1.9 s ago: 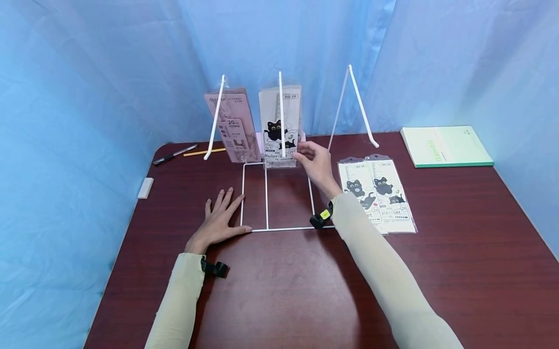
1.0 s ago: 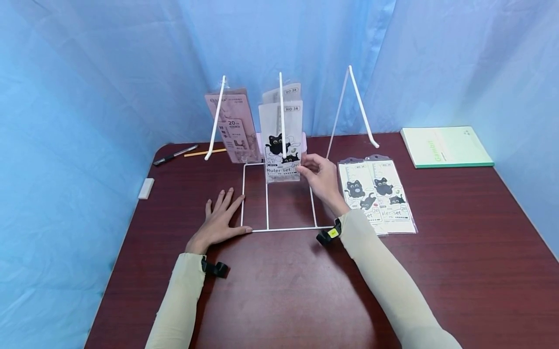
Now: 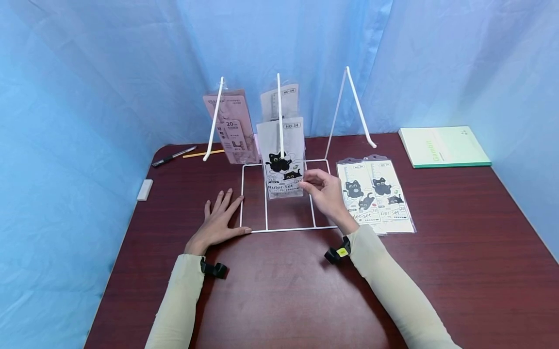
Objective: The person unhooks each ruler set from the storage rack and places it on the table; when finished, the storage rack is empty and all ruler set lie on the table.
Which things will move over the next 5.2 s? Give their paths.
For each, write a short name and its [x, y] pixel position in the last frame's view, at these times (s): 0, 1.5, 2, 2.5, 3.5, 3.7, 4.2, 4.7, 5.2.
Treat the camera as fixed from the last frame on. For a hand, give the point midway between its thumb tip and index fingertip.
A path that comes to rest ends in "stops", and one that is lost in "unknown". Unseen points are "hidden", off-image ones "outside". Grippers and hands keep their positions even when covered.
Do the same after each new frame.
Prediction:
black cat ruler set packet: [283, 157] [286, 181] [286, 190] [289, 193] [328, 183] [334, 181] [353, 180] [380, 178] [410, 178]
right hand: [305, 180] [311, 203] [313, 210] [315, 215] [350, 209] [356, 208] [375, 204] [401, 202] [429, 198]

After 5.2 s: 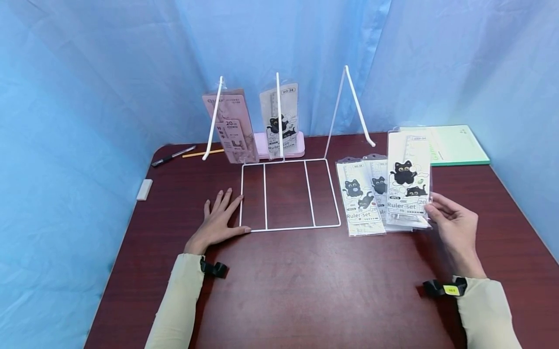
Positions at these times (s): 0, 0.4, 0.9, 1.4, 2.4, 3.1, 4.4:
black cat ruler set packet: [409, 177] [420, 180] [434, 186] [436, 196] [425, 207] stops
right hand: [428, 197] [439, 198] [458, 200] [463, 205] [453, 213] [455, 212] [369, 176]

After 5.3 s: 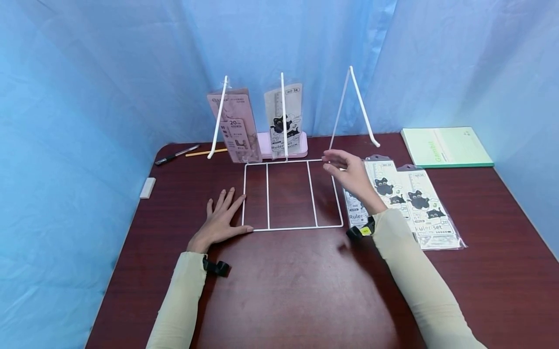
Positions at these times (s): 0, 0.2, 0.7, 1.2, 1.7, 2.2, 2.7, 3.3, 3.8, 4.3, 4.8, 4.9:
black cat ruler set packet: [284, 121] [284, 121] [284, 121] [284, 121] [283, 122] [283, 127] [284, 132] [285, 140] [286, 147] [288, 153] [287, 163] [286, 164]
right hand: [328, 159] [320, 155] [310, 146] [302, 139] [300, 140] [299, 149] [300, 156] [302, 163] [302, 169] [305, 176] [304, 183] [304, 185]

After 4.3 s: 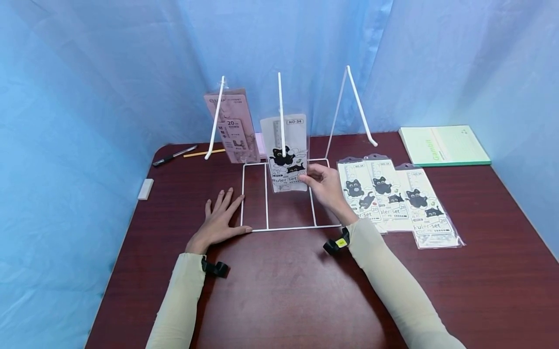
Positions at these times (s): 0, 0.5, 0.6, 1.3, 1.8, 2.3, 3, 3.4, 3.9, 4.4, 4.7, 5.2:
black cat ruler set packet: [286, 153] [285, 163] [284, 164] [286, 175] [287, 184] [288, 191] [299, 195] [316, 193] [341, 187] [365, 183] [386, 178] [418, 174]
right hand: [304, 176] [302, 183] [303, 185] [305, 196] [306, 203] [307, 210] [315, 215] [331, 214] [355, 212] [380, 206] [402, 201] [432, 193]

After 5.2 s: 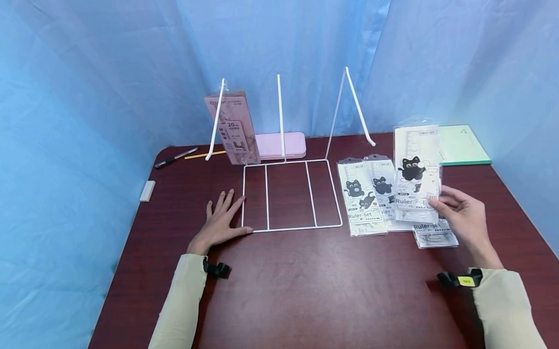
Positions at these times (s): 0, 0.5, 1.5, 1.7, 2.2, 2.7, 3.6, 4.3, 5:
black cat ruler set packet: [418, 174] [442, 174] [464, 197] [464, 198] [460, 200] stops
right hand: [432, 192] [461, 188] [488, 201] [490, 204] [492, 208] [493, 211] [478, 187] [423, 178] [371, 188]

